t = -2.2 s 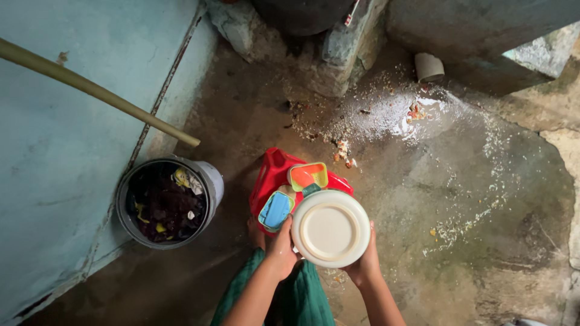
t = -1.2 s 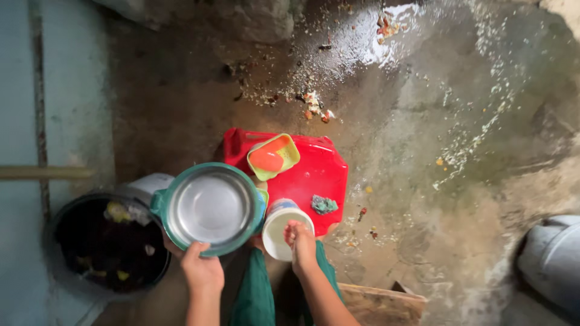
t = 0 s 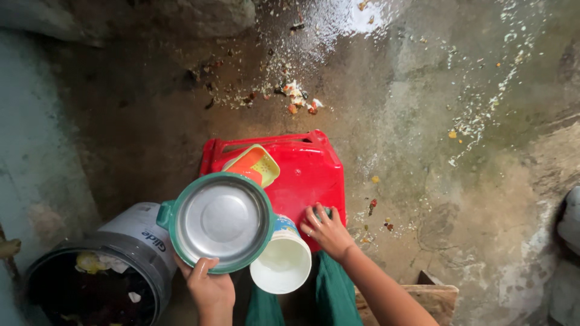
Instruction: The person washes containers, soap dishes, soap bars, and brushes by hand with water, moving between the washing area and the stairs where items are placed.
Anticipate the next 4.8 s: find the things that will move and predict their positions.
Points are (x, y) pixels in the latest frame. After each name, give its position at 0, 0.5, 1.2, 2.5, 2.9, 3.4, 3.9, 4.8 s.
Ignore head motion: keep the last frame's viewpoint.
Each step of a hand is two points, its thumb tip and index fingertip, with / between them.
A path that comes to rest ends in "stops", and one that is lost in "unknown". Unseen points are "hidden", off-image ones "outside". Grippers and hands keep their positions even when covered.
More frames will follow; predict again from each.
green bowl with steel lining and white base: (221, 222) (219, 228) outside hidden hidden outside outside outside
green-grey scrubber: (324, 213) (314, 230) (412, 229) outside outside outside outside outside
left hand: (213, 261)/(180, 234) (211, 267)/(168, 240) unknown
right hand: (316, 231)/(304, 221) (315, 234)/(311, 222) (420, 254)/(432, 245) outside outside outside outside unknown

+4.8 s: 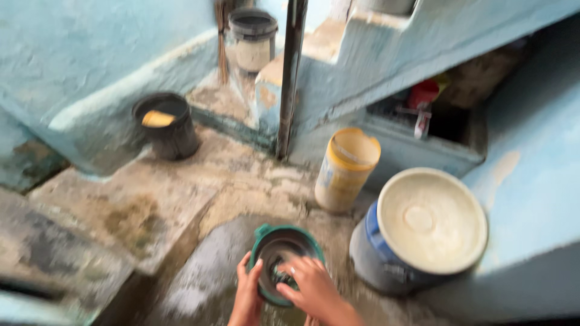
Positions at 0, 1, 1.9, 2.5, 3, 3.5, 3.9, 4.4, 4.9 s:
green bowl with steel lining and white base: (286, 264) (326, 86) (347, 21) (351, 28) (364, 10) (382, 17) (382, 11) (377, 4) hidden
green-grey scrubber: (283, 272) (323, 94) (344, 27) (347, 35) (360, 13) (378, 21) (381, 15) (377, 7) hidden
large grey stacked bucket: (384, 5) (384, 5) (386, 3) outside outside outside outside outside hidden
left hand: (257, 263)/(251, 255) (303, 90)/(302, 93) (326, 20)/(323, 27) (331, 28)/(326, 34) (351, 10)/(344, 17) (371, 24)/(363, 30) (367, 26)/(364, 25) (350, 52)/(350, 47) (282, 94)/(276, 91)
right hand: (279, 290)/(280, 270) (343, 109)/(341, 108) outside outside outside (381, 39)/(383, 32) (389, 35)/(390, 28) (361, 32)/(362, 24) (292, 78)/(288, 72)

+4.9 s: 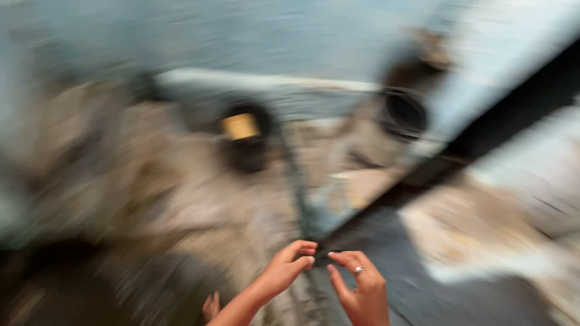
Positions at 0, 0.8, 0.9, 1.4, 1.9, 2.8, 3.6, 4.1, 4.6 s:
left hand: (312, 258)/(316, 244) outside outside outside unknown
right hand: (330, 269)/(332, 256) outside outside outside outside outside outside outside outside

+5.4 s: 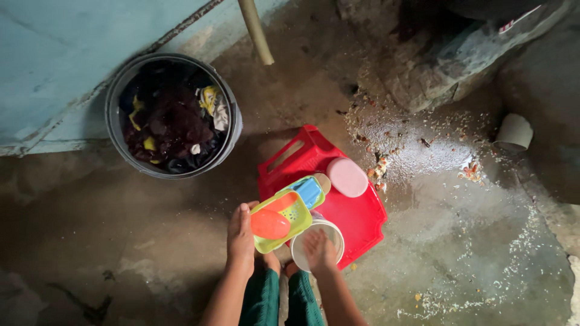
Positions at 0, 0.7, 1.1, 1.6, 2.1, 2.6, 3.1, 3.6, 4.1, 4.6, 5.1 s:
lime-green perforated soap dish: (278, 221) (305, 278) (311, 296) outside outside outside outside outside (302, 284) (298, 242) (287, 192)
orange soap pieces: (271, 223) (292, 281) (302, 304) outside outside outside outside outside (311, 320) (318, 240) (340, 208)
left hand: (243, 205)/(258, 206) (266, 250)/(283, 244) (271, 262)/(288, 254) (307, 284)/(323, 271) (371, 276)/(375, 266) (393, 276)/(389, 270) (336, 265)/(328, 250) (270, 237)/(274, 228) (290, 232)/(289, 230) (288, 207)/(289, 208) (266, 170)/(272, 174)
right hand: (321, 232)/(314, 232) (300, 282)/(307, 264) (358, 298)/(352, 281) outside (455, 316)/(463, 310) outside/(461, 301) (364, 298)/(385, 268) (322, 307)/(336, 291) (284, 305)/(315, 253) (293, 255)/(309, 227) (322, 221)/(340, 209)

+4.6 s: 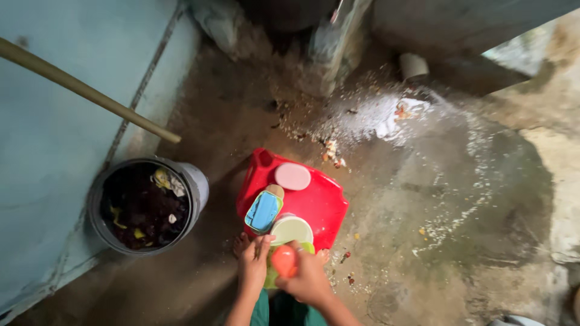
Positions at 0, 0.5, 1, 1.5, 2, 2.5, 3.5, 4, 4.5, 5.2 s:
lime-green perforated soap dish: (286, 264) (271, 223) (270, 217) (278, 216) (285, 219) (279, 229) (274, 215) (267, 216) (253, 226) (251, 225)
orange soap pieces: (284, 261) (323, 213) (306, 207) stops
left hand: (267, 239)/(272, 238) (243, 214)/(252, 214) (248, 216)/(251, 214) (257, 217)/(260, 212) (263, 215)/(268, 210) (257, 214)/(264, 212) (247, 225)/(256, 222) (241, 227)/(260, 217) (234, 212)/(249, 195) (231, 211)/(245, 193)
right hand: (282, 279)/(289, 249) (319, 232)/(332, 213) (324, 219)/(330, 217) (307, 237)/(301, 237) (275, 258)/(265, 231) (276, 254)/(272, 249) (252, 246)/(254, 223) (286, 207)/(290, 209) (311, 231)/(306, 231) (242, 272)/(246, 243)

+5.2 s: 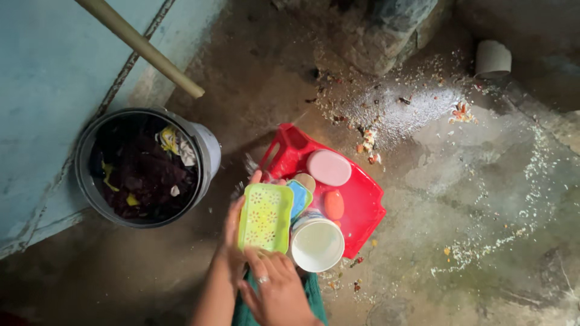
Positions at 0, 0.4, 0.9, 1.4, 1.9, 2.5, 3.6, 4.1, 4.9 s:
lime-green perforated soap dish: (266, 218) (283, 216) (281, 214) (269, 212) (268, 214) (271, 205) (250, 187) (270, 201) (279, 213)
left hand: (242, 197)/(263, 175) (262, 198)/(278, 176) (272, 226)/(280, 211) (278, 249)/(277, 221) (254, 211)/(280, 206) (248, 201)/(272, 197) (225, 181)/(246, 174) (275, 206)/(254, 186) (280, 209)/(275, 197)
right hand: (246, 277)/(257, 241) (253, 252)/(272, 224) (270, 254)/(269, 249) (272, 253)/(273, 247) (290, 253)/(291, 234) (327, 225)/(319, 225) (315, 227)/(310, 224) (274, 251)/(263, 222) (307, 240)/(310, 249)

